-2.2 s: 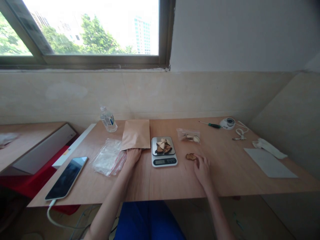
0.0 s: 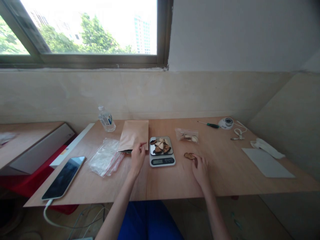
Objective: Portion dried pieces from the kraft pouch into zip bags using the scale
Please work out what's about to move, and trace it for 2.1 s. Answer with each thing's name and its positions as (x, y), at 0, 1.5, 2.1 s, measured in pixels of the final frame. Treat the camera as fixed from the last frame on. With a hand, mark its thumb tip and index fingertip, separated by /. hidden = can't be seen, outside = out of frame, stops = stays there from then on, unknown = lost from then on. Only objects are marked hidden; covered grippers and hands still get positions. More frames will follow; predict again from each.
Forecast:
clear zip bag with red seal: (106, 157) (114, 153) (126, 152)
left hand: (142, 146)/(146, 144) (114, 158)/(112, 159) (131, 163)/(131, 161)
right hand: (194, 160)/(192, 156) (196, 160)/(192, 155) (133, 161)/(132, 158)

